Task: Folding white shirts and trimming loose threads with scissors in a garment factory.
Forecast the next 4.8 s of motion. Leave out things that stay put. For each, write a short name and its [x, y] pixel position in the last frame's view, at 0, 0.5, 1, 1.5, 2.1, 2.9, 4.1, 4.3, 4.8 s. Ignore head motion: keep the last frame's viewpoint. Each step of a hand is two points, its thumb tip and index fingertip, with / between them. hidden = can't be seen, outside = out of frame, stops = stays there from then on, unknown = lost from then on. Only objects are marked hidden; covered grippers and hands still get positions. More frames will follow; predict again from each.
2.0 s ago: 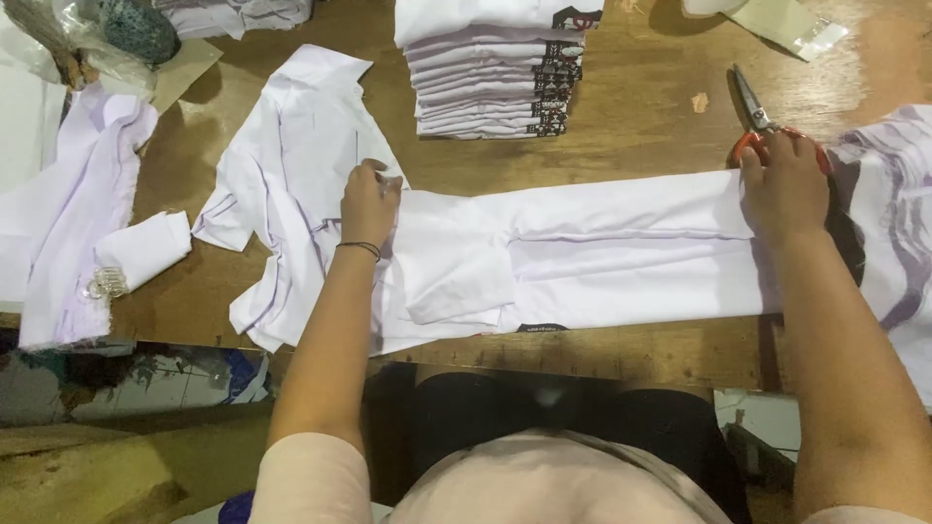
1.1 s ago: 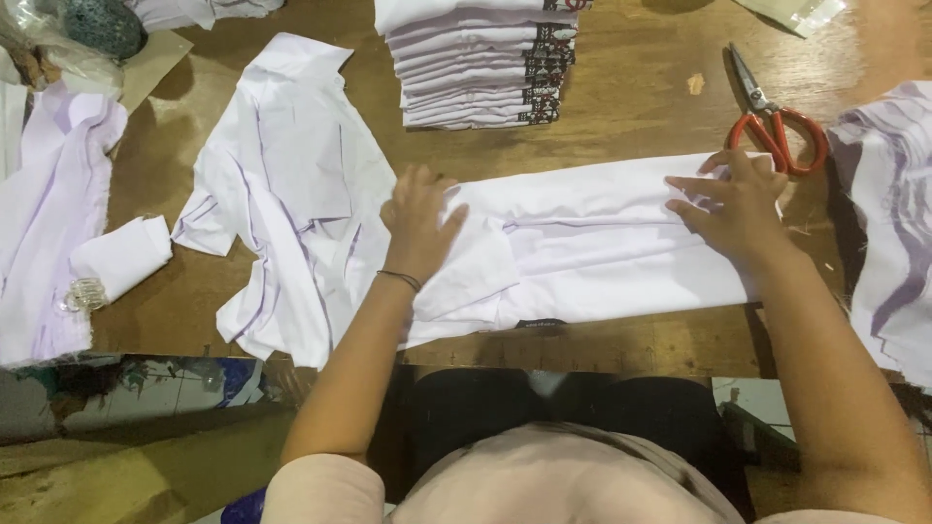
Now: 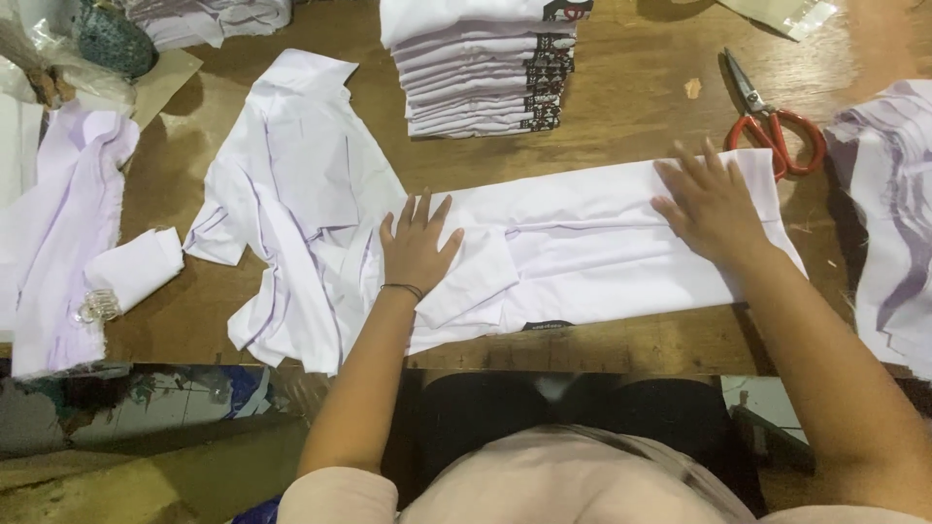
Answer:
white shirt folded lengthwise: [587, 252] [587, 252] [578, 249] stops
left hand: [459, 232]/[449, 200] [415, 266]/[435, 238] [422, 305]/[436, 279] [420, 302]/[434, 280] [408, 282]/[422, 276] [417, 277]/[411, 292] [446, 326]/[443, 321] [413, 329]/[420, 332] [319, 421]/[304, 390]
right hand: [657, 203]/[659, 167] [685, 190]/[704, 153] [502, 274]/[471, 269] [507, 279]/[485, 270] [504, 272]/[503, 267] [505, 238]/[506, 228] [483, 295]/[469, 269] stops

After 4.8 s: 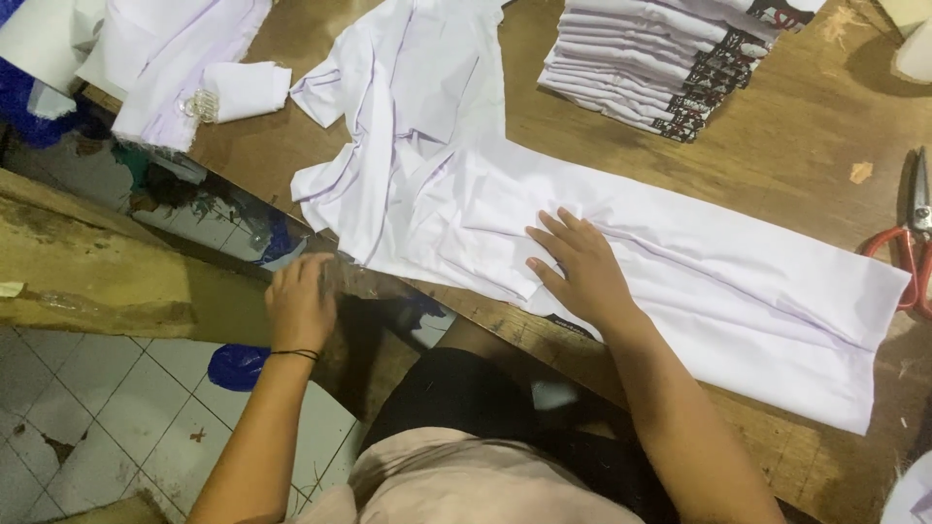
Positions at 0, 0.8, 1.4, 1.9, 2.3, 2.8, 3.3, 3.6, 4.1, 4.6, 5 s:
red-handled scissors: [912, 236] [912, 236] [912, 236] [912, 236] [912, 236] [912, 236] [912, 236] [922, 232] [918, 205] [927, 186] [927, 186]
left hand: [328, 294]/[330, 261] [644, 397]/[672, 352] [558, 229]/[554, 195] stops
right hand: [529, 261]/[528, 234] [533, 267]/[534, 237] [564, 255]/[595, 215] [714, 286]/[756, 256] [778, 300]/[815, 278] [599, 218]/[634, 184] [771, 265]/[805, 243] [911, 286]/outside [931, 259]/[930, 261] [876, 245]/[888, 229] [867, 268]/[896, 270]

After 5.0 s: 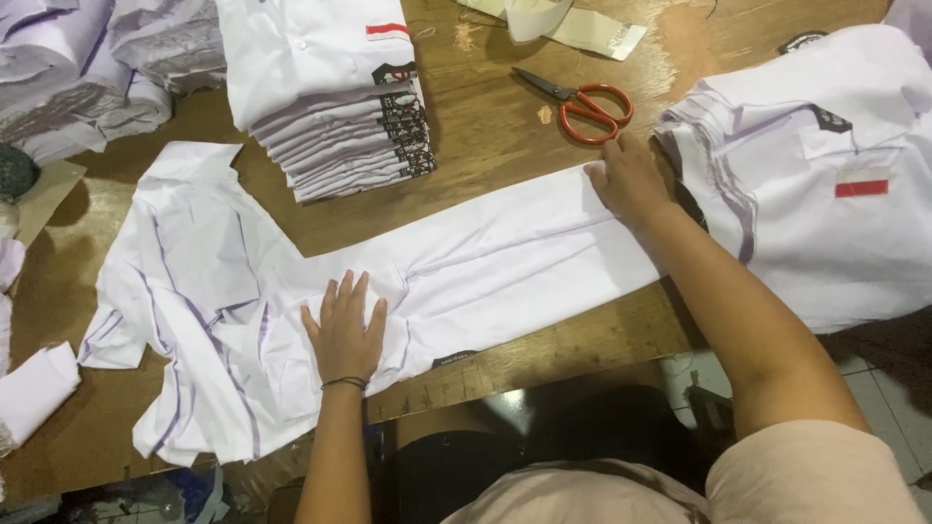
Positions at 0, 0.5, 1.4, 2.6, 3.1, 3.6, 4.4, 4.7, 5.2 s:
right hand: [590, 168]/[605, 158] [613, 153]/[624, 136] [466, 260]/[472, 215] [441, 298]/[440, 253] [568, 243]/[578, 202] [456, 287]/[454, 278] [506, 184]/[499, 168] [449, 208]/[454, 222] [418, 264]/[423, 226]

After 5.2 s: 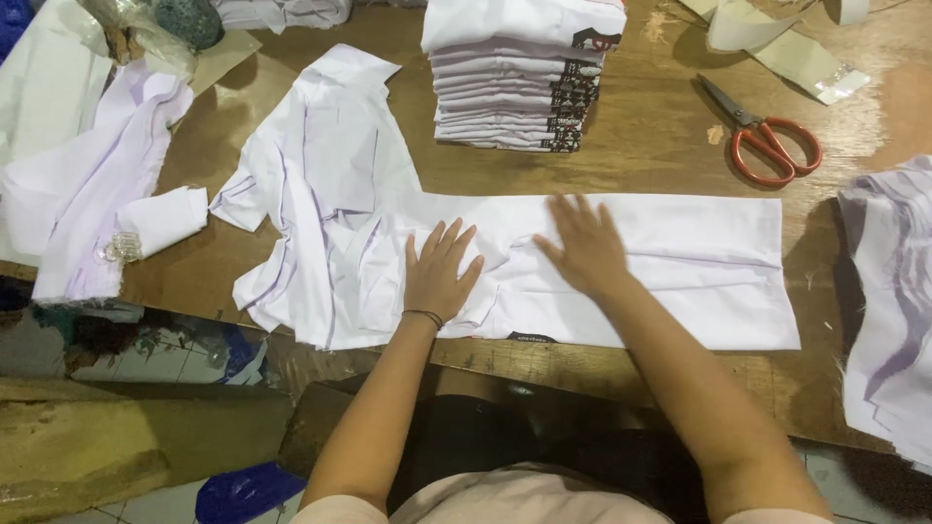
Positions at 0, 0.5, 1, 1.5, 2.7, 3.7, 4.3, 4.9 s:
left hand: [482, 256]/[474, 231] [480, 258]/[475, 230] [541, 239]/[524, 205] [428, 221]/[416, 194] [439, 288]/[441, 275] [415, 266]/[401, 231] [389, 264]/[407, 232] [492, 269]/[480, 236]
right hand: [534, 238]/[550, 203] [681, 225]/[719, 195] [683, 229]/[720, 197] [684, 232]/[719, 199] [700, 242]/[700, 242] [776, 293]/[779, 277] [789, 281]/[790, 269] [646, 269]/[674, 230]

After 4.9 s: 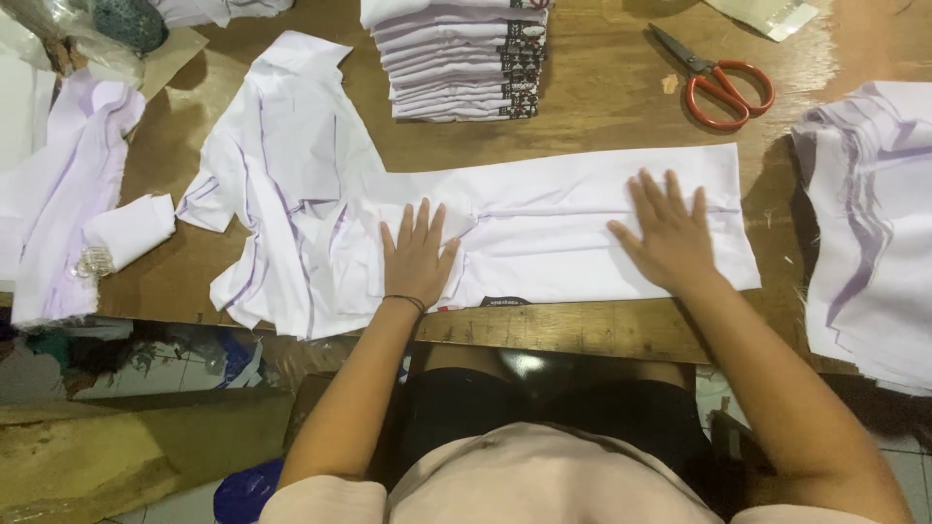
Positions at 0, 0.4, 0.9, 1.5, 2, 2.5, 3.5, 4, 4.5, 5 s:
left hand: [457, 241]/[443, 210] [455, 239]/[441, 209] [454, 239]/[441, 211] [447, 237]/[434, 208] [440, 236]/[433, 205] [447, 239]/[450, 216] [450, 247]/[449, 218] [448, 248]/[449, 226] [423, 254]/[429, 237] [438, 321]/[419, 256]
right hand: [605, 223]/[630, 182] [667, 216]/[700, 180] [581, 211]/[612, 172] [503, 211]/[522, 174] [636, 186]/[663, 152] [643, 176]/[664, 149] [595, 197]/[611, 166] [667, 202]/[692, 177] [721, 216]/[747, 223] [738, 205]/[750, 215]

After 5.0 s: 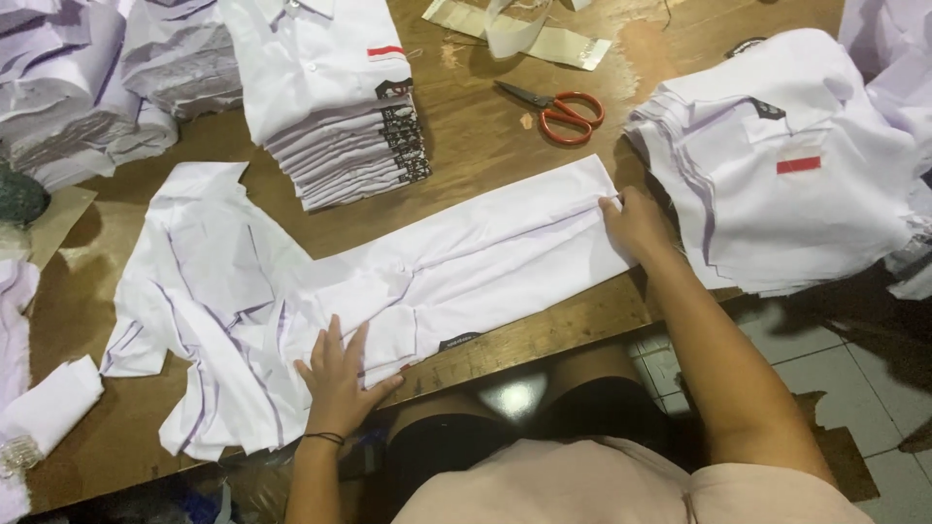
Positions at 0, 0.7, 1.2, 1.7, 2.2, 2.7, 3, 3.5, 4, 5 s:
white shirt folded lengthwise: [466, 266] [489, 267] [483, 272] [478, 273] [464, 277] stops
left hand: [402, 378]/[365, 326] [415, 332]/[425, 308] [603, 273]/[597, 233] [590, 258]/[597, 232] [589, 198]/[577, 193] [565, 192]/[554, 185] [570, 193]/[560, 184] [569, 197]/[561, 182] [583, 228]/[564, 228] [587, 244]/[590, 222]
right hand: [605, 198]/[618, 202] [643, 215]/[659, 203] [646, 207]/[647, 210] [643, 215]/[625, 197] [557, 265]/[576, 211] [607, 306]/[612, 252] [617, 282]/[614, 256] [629, 288]/[615, 264] [619, 291]/[596, 274] [607, 303]/[593, 286]

